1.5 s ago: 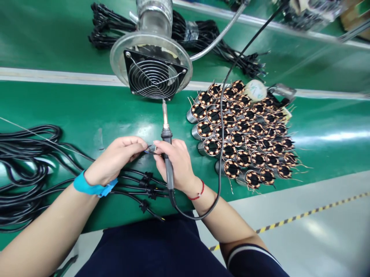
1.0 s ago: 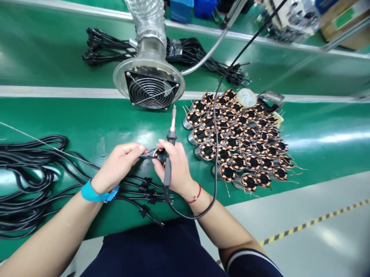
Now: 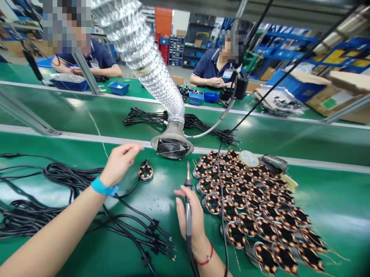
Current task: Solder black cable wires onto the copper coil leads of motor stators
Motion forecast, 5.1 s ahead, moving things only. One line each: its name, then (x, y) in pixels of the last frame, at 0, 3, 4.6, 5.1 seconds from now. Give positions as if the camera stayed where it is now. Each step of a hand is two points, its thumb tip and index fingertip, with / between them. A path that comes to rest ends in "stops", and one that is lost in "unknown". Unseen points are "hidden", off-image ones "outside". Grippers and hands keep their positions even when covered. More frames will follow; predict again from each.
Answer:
grey soldering iron: (188, 204) (172, 187) hidden hidden
thin silver solder wire: (97, 129) (79, 125) outside (27, 48)
left hand: (141, 149)/(145, 150) (96, 180)/(106, 170) (37, 141)/(34, 138) (30, 144)/(35, 142)
right hand: (181, 201)/(180, 188) (156, 191)/(168, 181) unknown

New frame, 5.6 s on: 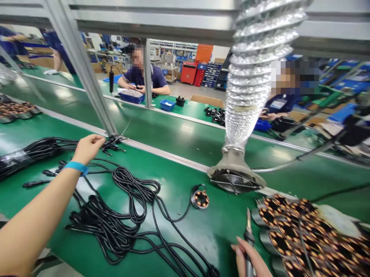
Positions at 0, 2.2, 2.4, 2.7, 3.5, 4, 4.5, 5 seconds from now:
grey soldering iron: hidden (240, 265) (240, 259) (243, 250) (247, 246) (253, 250) (274, 268) (272, 269)
copper-wound motor stator: hidden (239, 259) (237, 254) (235, 243) (238, 242) (243, 240) (256, 242) (256, 242)
thin silver solder wire: (123, 132) hidden hidden (166, 169) stops

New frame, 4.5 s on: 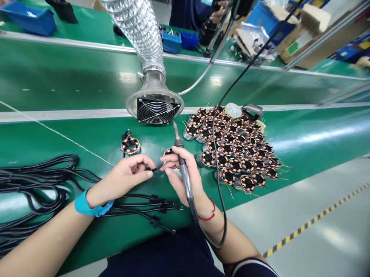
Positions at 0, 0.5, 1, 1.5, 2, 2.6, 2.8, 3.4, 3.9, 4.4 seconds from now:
grey soldering iron: (183, 165) (182, 167) (180, 168) (177, 167) (175, 167) (180, 158) (188, 164) (196, 180) stops
black power cable: (78, 183) (76, 183) (72, 184) (72, 186) (74, 185) (74, 185) (78, 183) (84, 180) stops
left hand: (152, 171)/(151, 169) (150, 171)/(151, 177) (150, 174)/(149, 179) (154, 169)/(155, 184) (157, 170)/(156, 179) (154, 162)/(151, 167) (154, 158)/(152, 163) (156, 154)/(154, 159) stops
right hand: (168, 169)/(173, 150) (164, 169)/(168, 149) (164, 174)/(169, 155) (161, 172)/(163, 156) (162, 172)/(163, 158) (175, 159)/(171, 146) (179, 161)/(177, 145) (180, 174)/(185, 167) stops

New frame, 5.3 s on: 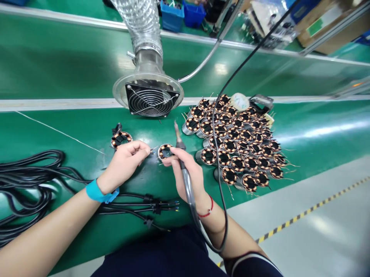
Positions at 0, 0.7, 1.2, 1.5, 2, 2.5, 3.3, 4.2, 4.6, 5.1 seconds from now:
grey soldering iron: (184, 167) (169, 160) (173, 162) (168, 157) (189, 188) (186, 190) (187, 191) (184, 186) (181, 168) (175, 164)
black power cable: (65, 183) (53, 189) (57, 189) (60, 189) (64, 186) (70, 185) (71, 185) (71, 185) (70, 186) (67, 187)
left hand: (149, 150)/(148, 155) (147, 151)/(145, 154) (146, 157)/(150, 161) (145, 156)/(147, 158) (147, 155)/(149, 158) stops
right hand: (172, 161)/(168, 148) (159, 156)/(159, 140) (162, 158)/(161, 141) (158, 152)/(156, 137) (177, 185)/(177, 168) (175, 187)/(174, 173) (176, 187)/(175, 174) (173, 180)/(173, 167) (170, 164)/(167, 146) (164, 161)/(164, 145)

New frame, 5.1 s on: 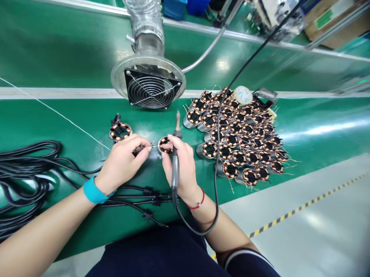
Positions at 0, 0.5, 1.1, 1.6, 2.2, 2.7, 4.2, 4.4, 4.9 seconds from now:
grey soldering iron: (176, 156) (172, 159) (176, 161) (186, 165) (196, 192) (196, 192) (172, 159) (171, 160) (173, 163)
copper-wound motor stator: (165, 145) (164, 145) (165, 146) (168, 146) (168, 145) (168, 145) (166, 153) (164, 158) (165, 159)
left hand: (149, 147)/(150, 150) (149, 149)/(154, 150) (149, 151)/(153, 154) (148, 153)/(151, 155) (150, 154)/(151, 156) (151, 153)/(152, 155) (149, 152)/(145, 156) (154, 156)/(150, 159) (156, 160)/(155, 168)
right hand: (165, 153)/(165, 137) (161, 154)/(160, 138) (166, 158)/(161, 142) (175, 159)/(174, 143) (181, 182)/(181, 174) (180, 184)/(179, 175) (165, 156)/(158, 142) (162, 164)/(156, 147) (163, 158)/(158, 149)

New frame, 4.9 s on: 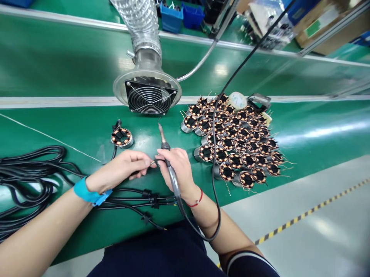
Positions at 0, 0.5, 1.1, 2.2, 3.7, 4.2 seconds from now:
grey soldering iron: (170, 165) (184, 163) (187, 168) (183, 161) (178, 166) (171, 161)
copper-wound motor stator: (122, 138) (122, 138) (125, 129) (73, 19) stops
copper-wound motor stator: (161, 161) (127, 155) (122, 147) (96, 34) stops
black power cable: (40, 157) (40, 157) (4, 167) hidden outside outside
black power cable: (65, 178) (31, 180) (32, 177) hidden outside outside
black power cable: hidden hidden hidden outside (36, 166) outside
left hand: (154, 163)/(153, 171) (124, 143)/(123, 136) (126, 142)/(128, 137) unknown
right hand: (161, 161)/(156, 152) (174, 156)/(170, 145) (176, 160)/(172, 148) (174, 158)/(169, 146) (165, 163)/(164, 147) (163, 163)/(157, 151)

